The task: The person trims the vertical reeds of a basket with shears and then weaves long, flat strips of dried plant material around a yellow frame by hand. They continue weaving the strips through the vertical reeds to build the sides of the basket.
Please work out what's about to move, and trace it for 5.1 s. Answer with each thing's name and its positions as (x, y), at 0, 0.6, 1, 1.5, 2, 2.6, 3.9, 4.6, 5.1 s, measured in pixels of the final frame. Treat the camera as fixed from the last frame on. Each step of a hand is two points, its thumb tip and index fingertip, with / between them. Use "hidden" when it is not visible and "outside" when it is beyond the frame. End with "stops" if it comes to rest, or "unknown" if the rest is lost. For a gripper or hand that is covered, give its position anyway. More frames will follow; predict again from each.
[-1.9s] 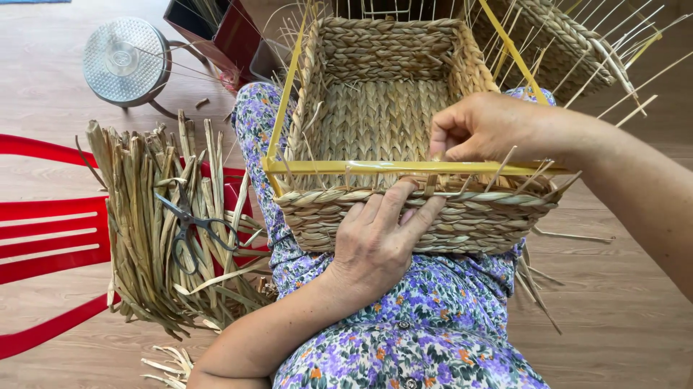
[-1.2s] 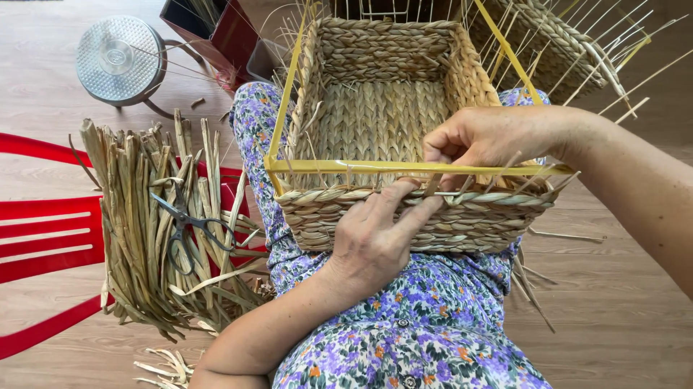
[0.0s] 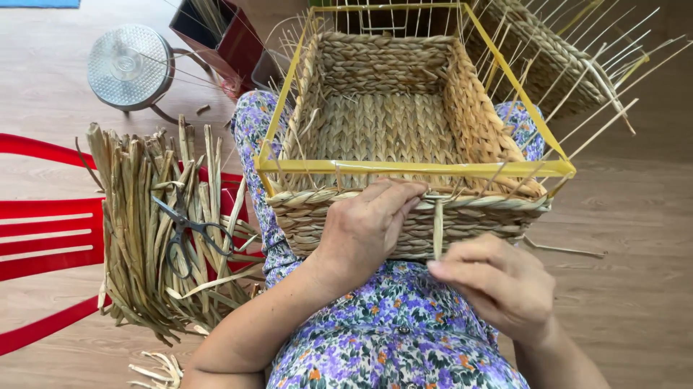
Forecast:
flat dried plant weaving strip: (439, 229) (435, 183) (446, 170) (438, 183) (440, 173) (442, 172) (446, 191) (448, 191) (452, 223)
left hand: (413, 199)/(419, 185) (412, 211)/(429, 183) (430, 210)/(433, 183) (437, 199)/(421, 195) (433, 203)/(425, 194) (430, 224)/(445, 198) (439, 206)/(432, 192) (434, 188)/(427, 178) (430, 194)/(424, 183)
right hand: (448, 256)/(445, 248) (441, 180)/(431, 171) (448, 93)/(426, 89) (431, 165)/(438, 168) (449, 164)/(428, 151) (438, 168)/(432, 168) (444, 192)/(451, 200) (455, 213)/(466, 193) (470, 247)/(475, 239)

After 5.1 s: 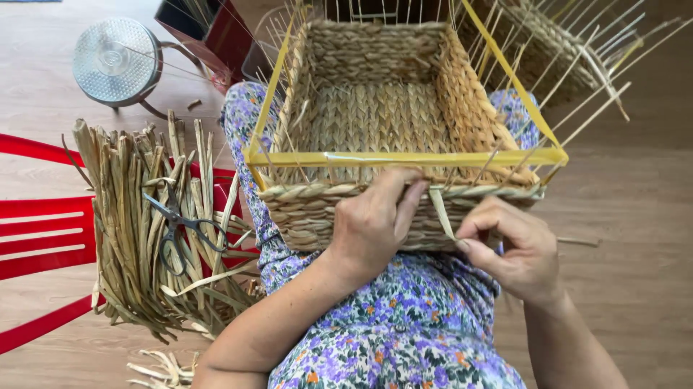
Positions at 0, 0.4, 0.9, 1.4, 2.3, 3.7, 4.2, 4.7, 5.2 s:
flat dried plant weaving strip: (443, 216) (461, 212) (438, 166) (438, 172) (444, 153) (454, 174) (447, 182) (468, 206) (460, 149)
left hand: (420, 188)/(414, 177) (413, 194)/(428, 174) (403, 207)/(432, 183) (426, 190)/(437, 175) (423, 197)/(433, 179) (445, 194)/(440, 170) (440, 185)/(434, 181) (422, 198)/(438, 178) (436, 196)/(449, 162)
right hand: (461, 240)/(466, 233) (450, 227)/(447, 213) (444, 145)/(439, 133) (446, 160)/(422, 154) (451, 153)/(431, 142) (470, 141)/(461, 138) (450, 202)/(453, 190) (488, 215)/(494, 210) (487, 185)/(480, 166)

